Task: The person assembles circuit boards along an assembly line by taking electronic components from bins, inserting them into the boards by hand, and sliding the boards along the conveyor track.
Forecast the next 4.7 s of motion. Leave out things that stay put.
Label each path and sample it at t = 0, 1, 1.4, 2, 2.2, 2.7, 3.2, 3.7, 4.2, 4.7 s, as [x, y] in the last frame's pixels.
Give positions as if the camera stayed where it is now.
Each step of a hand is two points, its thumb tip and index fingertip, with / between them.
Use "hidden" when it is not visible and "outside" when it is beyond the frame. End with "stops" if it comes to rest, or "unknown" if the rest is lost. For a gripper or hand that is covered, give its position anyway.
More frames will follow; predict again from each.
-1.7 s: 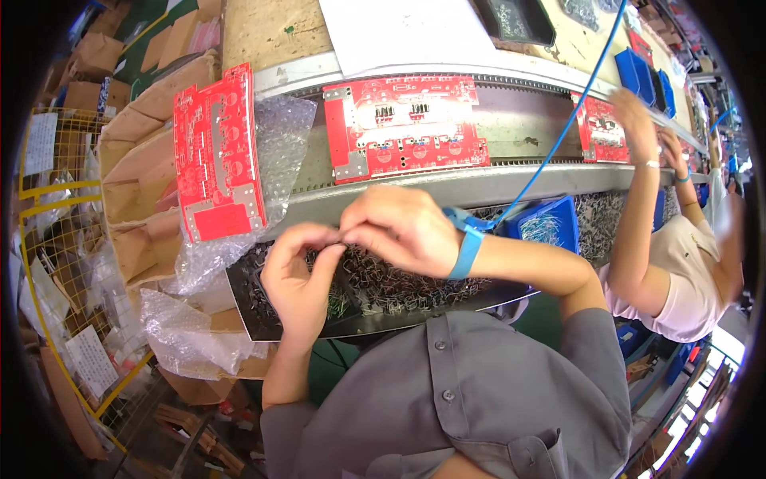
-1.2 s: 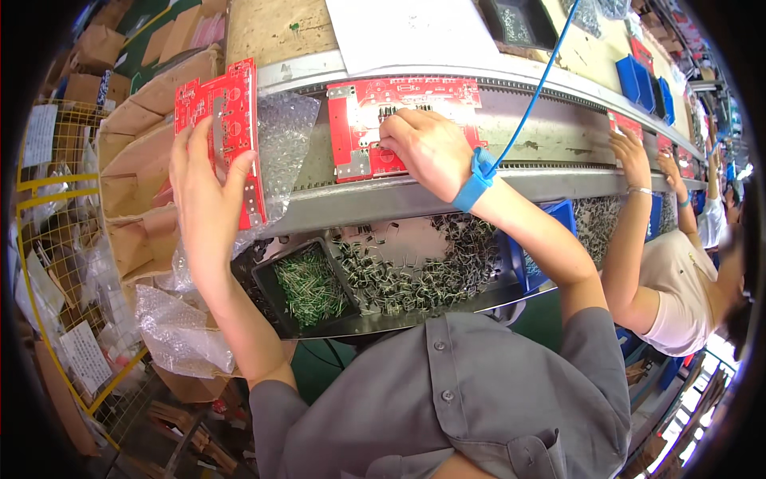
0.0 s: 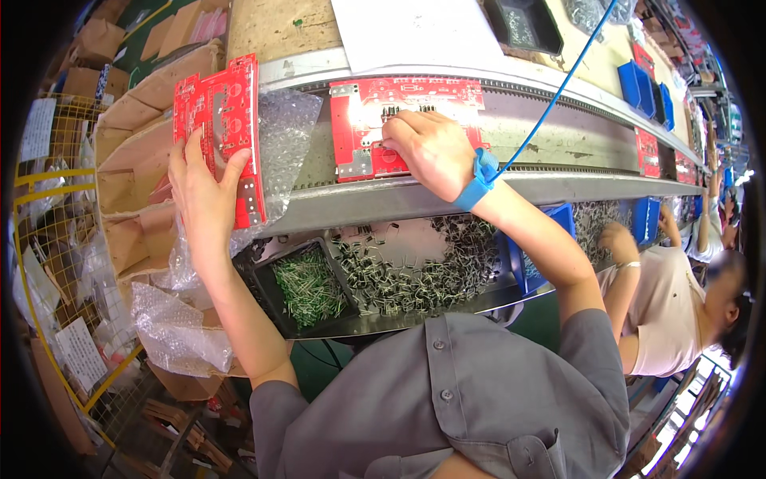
red circuit board with fitted components: [407, 126] [477, 121] [615, 141] stops
red circuit board: [220, 141] [275, 109] [411, 150] [405, 121] stops
left hand: [242, 150]/[196, 129] [304, 182]/[265, 104] [386, 224]/[427, 149] [387, 181]/[388, 132] [394, 171]/[404, 131] [269, 462]/[266, 466] [345, 17]/[353, 7] outside outside outside
right hand: [389, 145]/[395, 139] [449, 158]/[424, 144] [501, 140]/[488, 120] [454, 114]/[448, 113] [476, 65]/[478, 70] [437, 21]/[467, 18] [439, 25]/[446, 23] [482, 147]/[484, 143] [475, 161]/[477, 158] [474, 158]/[478, 156]

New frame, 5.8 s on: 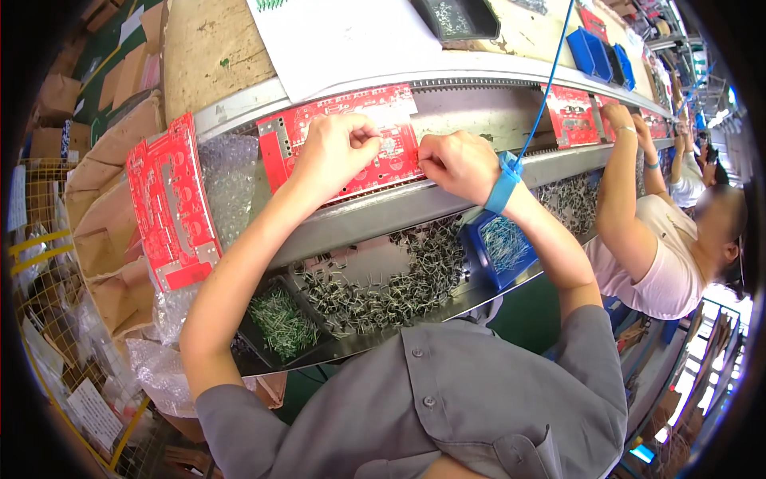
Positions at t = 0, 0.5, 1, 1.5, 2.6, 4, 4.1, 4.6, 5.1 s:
small green component: [379, 135] [379, 133] [382, 133] [395, 131] hidden hidden hidden hidden hidden
small black component: hidden hidden hidden hidden hidden hidden hidden [335, 220] [322, 139]
left hand: [375, 139]/[374, 138] [375, 138]/[374, 139] [377, 140]/[375, 140] [392, 137]/[391, 136] [423, 147]/[419, 143] [354, 278]/[349, 276] [359, 281]/[356, 275] [325, 229]/[331, 213] [319, 149]/[319, 133]
right hand: [425, 163]/[427, 162] [424, 163]/[428, 160] [422, 162]/[427, 160] [390, 278]/[390, 274] [386, 285]/[385, 274] [374, 127]/[366, 117] [375, 128]/[365, 118] [370, 131]/[362, 119] [367, 266]/[361, 255]

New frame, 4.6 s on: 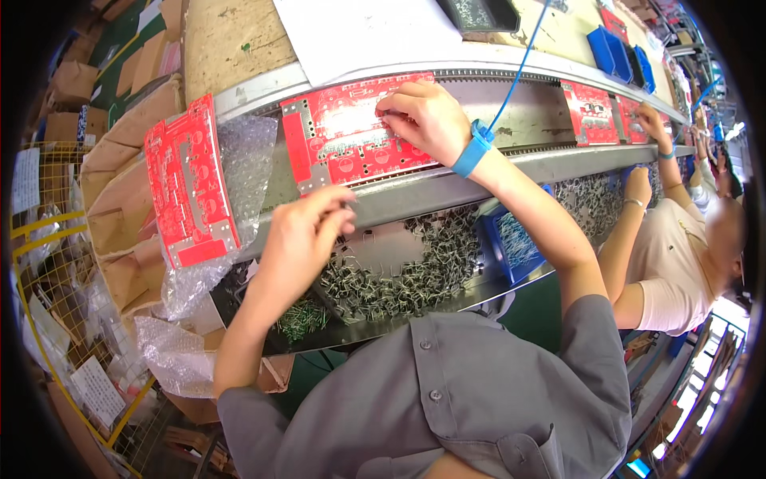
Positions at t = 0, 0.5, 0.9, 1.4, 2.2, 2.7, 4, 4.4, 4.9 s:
small black component: [351, 204] [341, 124] [347, 119] [351, 120] [351, 120] [351, 120] hidden hidden hidden
left hand: [340, 212]/[348, 197] [339, 133]/[338, 118] [341, 125]/[342, 112] [348, 154]/[340, 152] [350, 263]/[350, 258] [367, 255]/[370, 245] [342, 124]/[341, 114] stops
right hand: [389, 118]/[381, 106] [381, 253]/[376, 241] [380, 251]/[380, 245] [410, 257]/[393, 248] [392, 117]/[383, 103] [391, 117]/[384, 105] [377, 260]/[373, 254] [357, 262]/[352, 254] [396, 261]/[385, 250]

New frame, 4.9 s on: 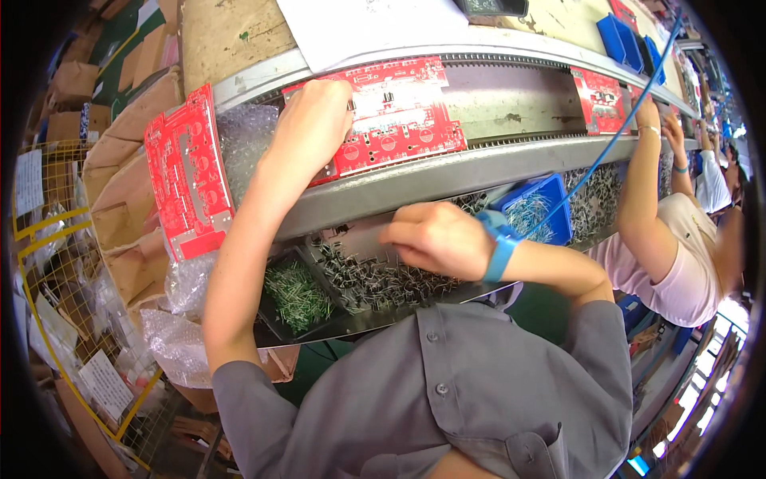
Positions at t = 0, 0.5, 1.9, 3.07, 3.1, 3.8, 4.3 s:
left hand: [341, 112]/[340, 100] [407, 253]/[412, 247] [323, 132]/[328, 119] [359, 224]/[360, 218] [358, 249]/[360, 243] [363, 257]/[361, 252] [373, 236]/[380, 224]
right hand: [401, 250]/[390, 239] [447, 140]/[434, 124] [404, 260]/[398, 254] [439, 188]/[422, 182] [440, 178]/[423, 172] [388, 104]/[378, 92] [389, 106]/[380, 94]

